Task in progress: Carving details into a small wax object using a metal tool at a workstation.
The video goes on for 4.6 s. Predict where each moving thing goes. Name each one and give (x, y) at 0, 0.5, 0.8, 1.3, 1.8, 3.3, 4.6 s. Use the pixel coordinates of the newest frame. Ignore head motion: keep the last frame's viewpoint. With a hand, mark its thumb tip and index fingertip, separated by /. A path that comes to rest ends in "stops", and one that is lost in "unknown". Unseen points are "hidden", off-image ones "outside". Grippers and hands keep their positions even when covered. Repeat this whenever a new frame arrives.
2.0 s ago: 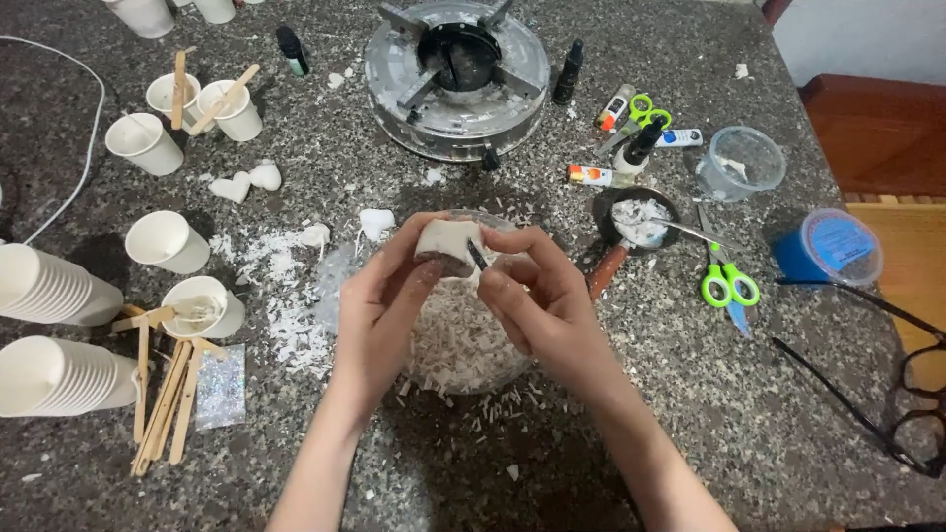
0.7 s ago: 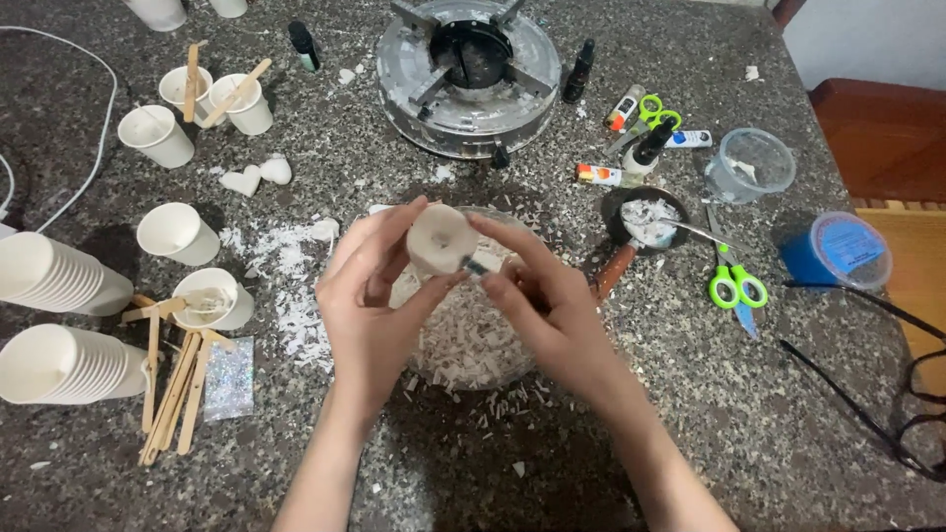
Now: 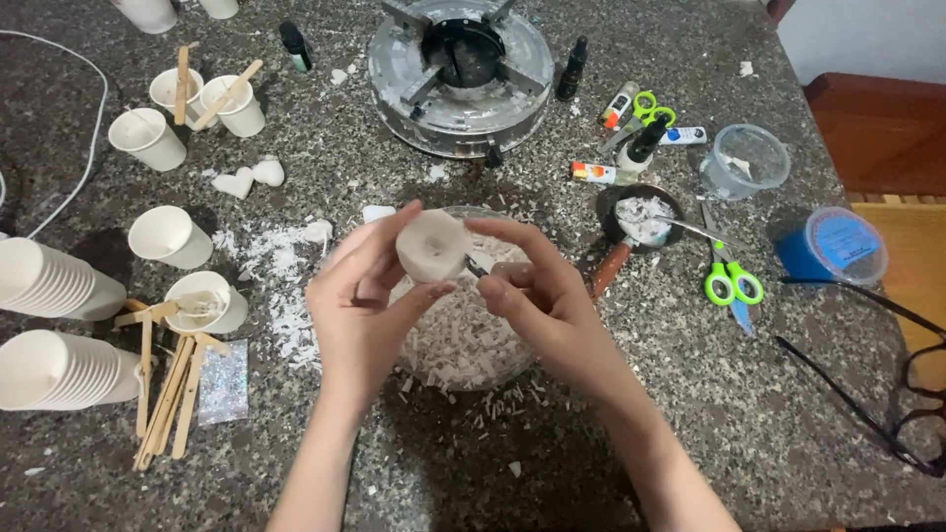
small white wax piece: (433, 247) (446, 256) (443, 256) (418, 235) (396, 245) (446, 208) (422, 242)
small metal blade: (476, 267) (488, 263) (479, 267) (475, 255) (489, 259) (469, 229) (463, 259)
left hand: (455, 282)/(414, 209) (458, 295)/(428, 218) (455, 291)/(428, 218) (423, 265)/(390, 197) (415, 253)/(414, 212) (432, 191)/(463, 179) (391, 222)/(437, 209)
right hand: (489, 278)/(470, 222) (498, 277)/(463, 235) (494, 284)/(461, 240) (481, 280)/(454, 237) (494, 269)/(478, 221) (483, 246)/(475, 226) (471, 270)/(459, 213)

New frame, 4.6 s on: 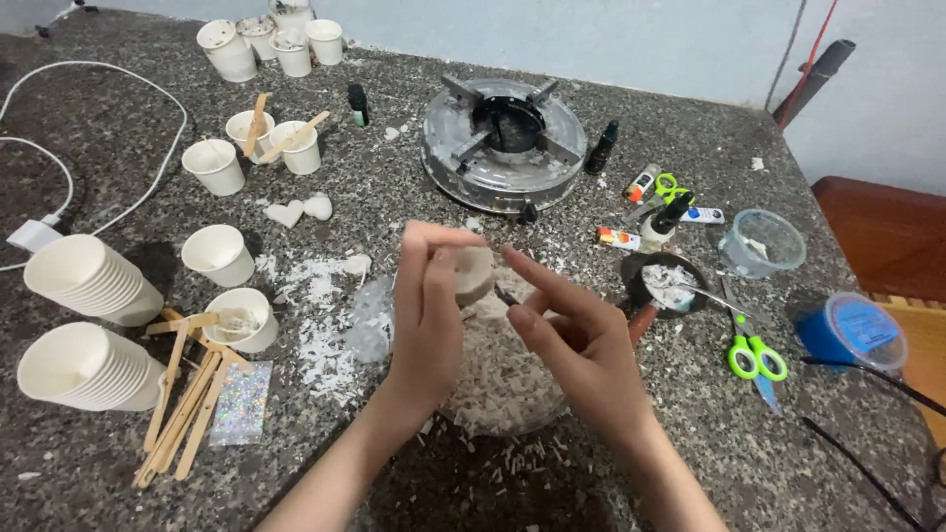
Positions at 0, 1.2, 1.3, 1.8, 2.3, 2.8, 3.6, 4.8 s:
small white wax piece: (471, 275) (477, 292) (476, 292) (479, 302) (472, 301) stops
small metal blade: (506, 297) (496, 313) (497, 313) (508, 297) (492, 315) (487, 324) (487, 322) (494, 316)
left hand: (447, 252)/(488, 246) (438, 275)/(475, 260) (439, 280)/(474, 263) (447, 283)/(481, 276) (436, 281)/(475, 270) (427, 276)/(466, 264) (426, 280)/(463, 274) (425, 280)/(460, 269)
right hand: (513, 308)/(506, 253) (506, 329)/(493, 261) (510, 332)/(497, 265) (518, 316)/(503, 280) (506, 335)/(496, 283) (500, 345)/(484, 278) (503, 337)/(492, 287) (505, 334)/(493, 288)

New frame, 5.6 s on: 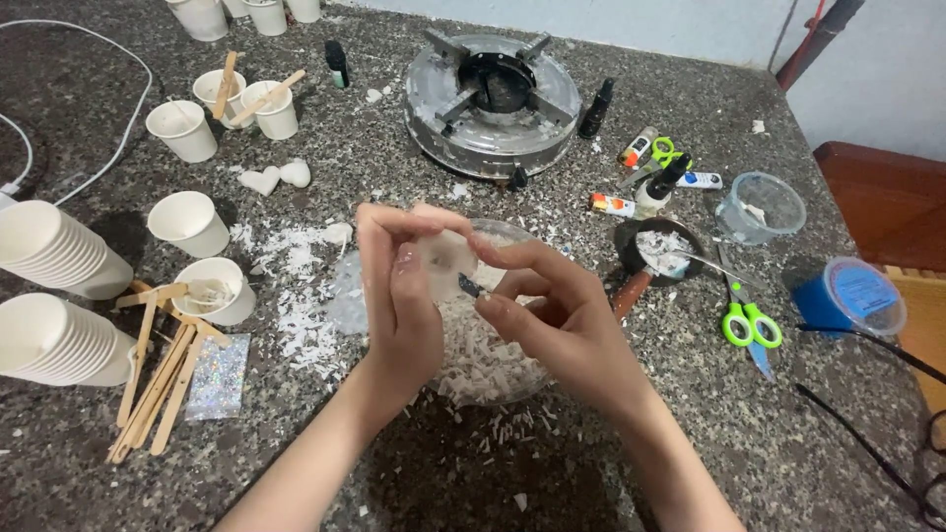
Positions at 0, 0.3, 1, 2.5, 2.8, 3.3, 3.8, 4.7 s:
small metal blade: (470, 285) (487, 270) (484, 273) (484, 269) (462, 301) (470, 289) (483, 276) (465, 300)
right hand: (482, 303)/(477, 269) (498, 289)/(485, 277) (493, 295)/(482, 276) (495, 291)/(486, 288) (475, 320)/(465, 256) (485, 307)/(473, 273) (493, 295)/(493, 303) (480, 317)/(481, 280)

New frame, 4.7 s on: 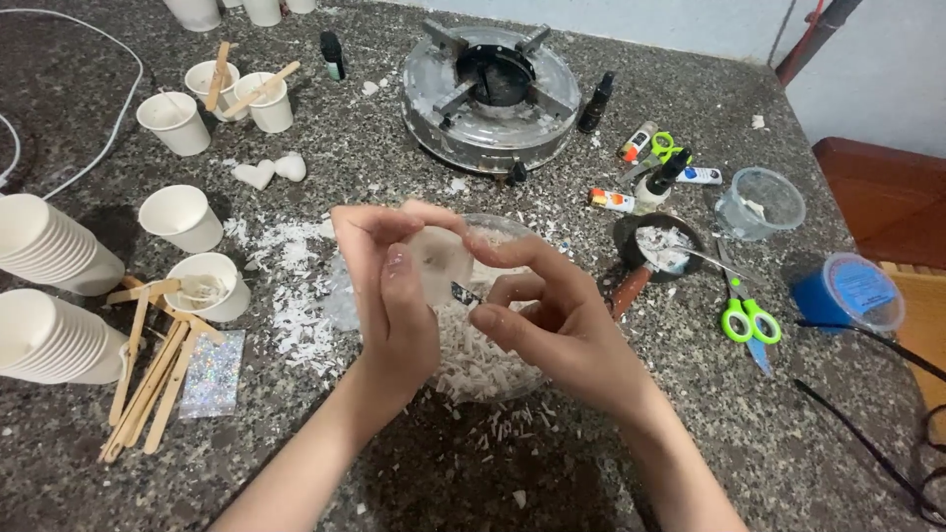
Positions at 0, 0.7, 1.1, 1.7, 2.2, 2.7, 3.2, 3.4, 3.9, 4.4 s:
small metal blade: (464, 296) (472, 284) (475, 277) (459, 299) (456, 302) (463, 292) (475, 277) (482, 274) (456, 304) (458, 300)
right hand: (479, 313)/(480, 275) (484, 302)/(476, 274) (488, 297)/(481, 286) (472, 320)/(464, 261) (471, 325)/(468, 267) (479, 312)/(477, 274) (484, 299)/(473, 273) (491, 291)/(477, 275) (470, 328)/(456, 255) (474, 319)/(468, 273)

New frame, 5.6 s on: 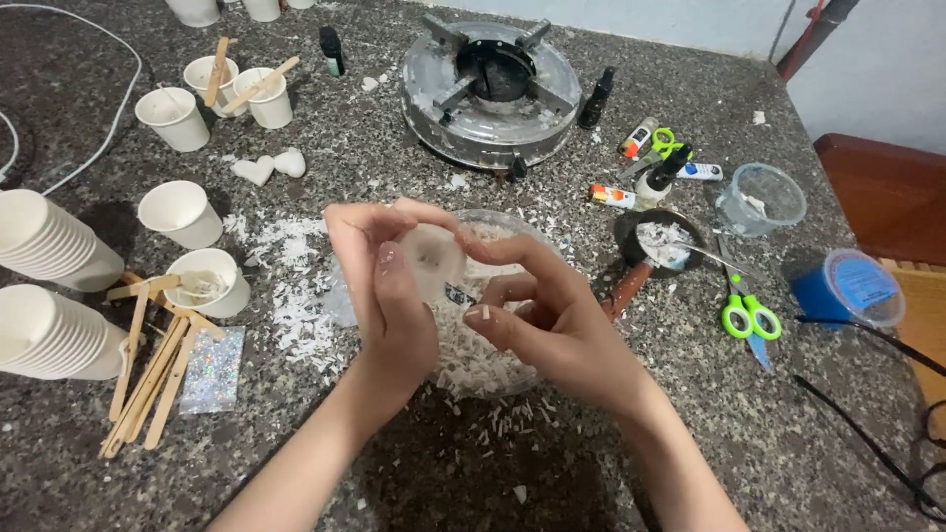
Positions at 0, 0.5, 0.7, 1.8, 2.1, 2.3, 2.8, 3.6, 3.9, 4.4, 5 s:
small metal blade: (458, 296) (482, 271) (461, 292) (473, 281) (473, 282) (469, 289) (463, 294) (472, 280) (480, 269) (458, 295) (463, 288)
left hand: (391, 239)/(406, 232) (408, 251)/(414, 238) (399, 239)/(411, 225) (402, 250)/(423, 234) (401, 249)/(425, 236) (397, 252)/(421, 238) (387, 227)/(408, 213) (425, 238)/(430, 230) (429, 239)/(437, 231) (415, 235)/(417, 224) (416, 247)/(419, 230)
right hand: (472, 318)/(467, 269) (488, 293)/(476, 281) (473, 315)/(463, 261) (492, 290)/(470, 255) (487, 294)/(464, 252) (484, 301)/(465, 252) (476, 312)/(459, 243) (484, 297)/(479, 271) (488, 288)/(473, 268) (473, 315)/(474, 268) (477, 307)/(481, 280)

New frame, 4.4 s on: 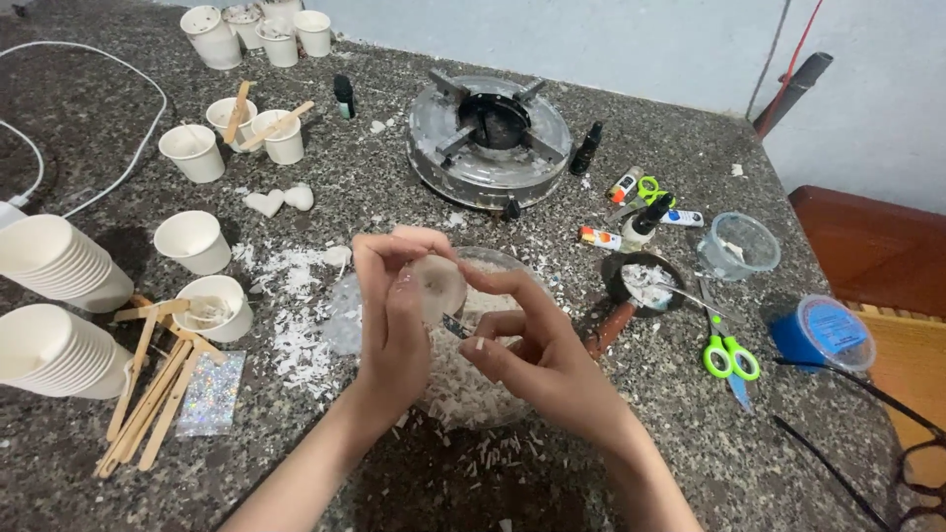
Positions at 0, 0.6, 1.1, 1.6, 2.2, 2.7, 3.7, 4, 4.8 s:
small metal blade: (454, 327) (458, 320) (478, 303) (451, 331) (477, 305) (449, 333) (457, 323) (459, 321) (472, 308)
left hand: (417, 270)/(419, 260) (417, 281)/(420, 266) (418, 276)/(434, 264) (416, 271)/(416, 260) (442, 286)/(434, 271) (413, 278)/(413, 264) (419, 291)/(421, 269) (427, 282)/(420, 268) (444, 287)/(432, 270)
right hand: (467, 346)/(469, 301) (470, 338)/(475, 313) (492, 313)/(473, 285) (460, 350)/(460, 300) (483, 321)/(468, 304) (461, 355)/(457, 296) (471, 344)/(469, 314) (471, 341)/(464, 309) (480, 322)/(469, 319)

